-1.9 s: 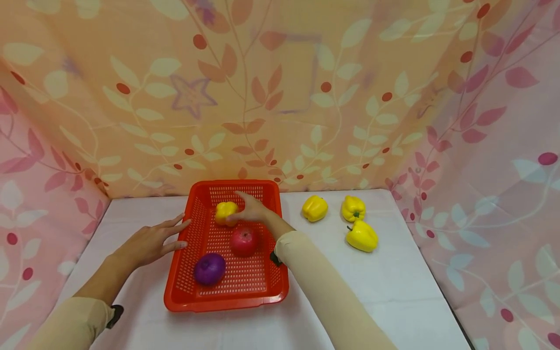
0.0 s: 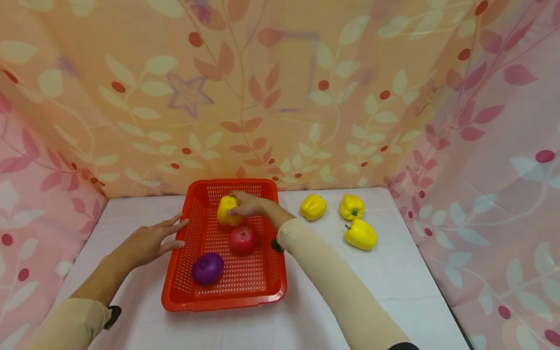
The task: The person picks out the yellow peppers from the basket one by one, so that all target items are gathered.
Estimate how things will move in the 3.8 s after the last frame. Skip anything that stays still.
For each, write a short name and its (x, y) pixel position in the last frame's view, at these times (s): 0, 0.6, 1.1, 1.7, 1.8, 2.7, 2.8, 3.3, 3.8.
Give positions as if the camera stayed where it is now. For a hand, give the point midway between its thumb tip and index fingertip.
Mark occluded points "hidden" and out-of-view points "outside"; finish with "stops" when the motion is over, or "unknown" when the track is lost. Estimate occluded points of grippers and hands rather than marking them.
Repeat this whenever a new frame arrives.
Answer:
yellow bell pepper: (230, 211) (239, 207) (274, 205) (306, 215) (309, 216) (316, 233) stops
right hand: (225, 207) (238, 202) (273, 199) (307, 211) (310, 213) (317, 230) stops

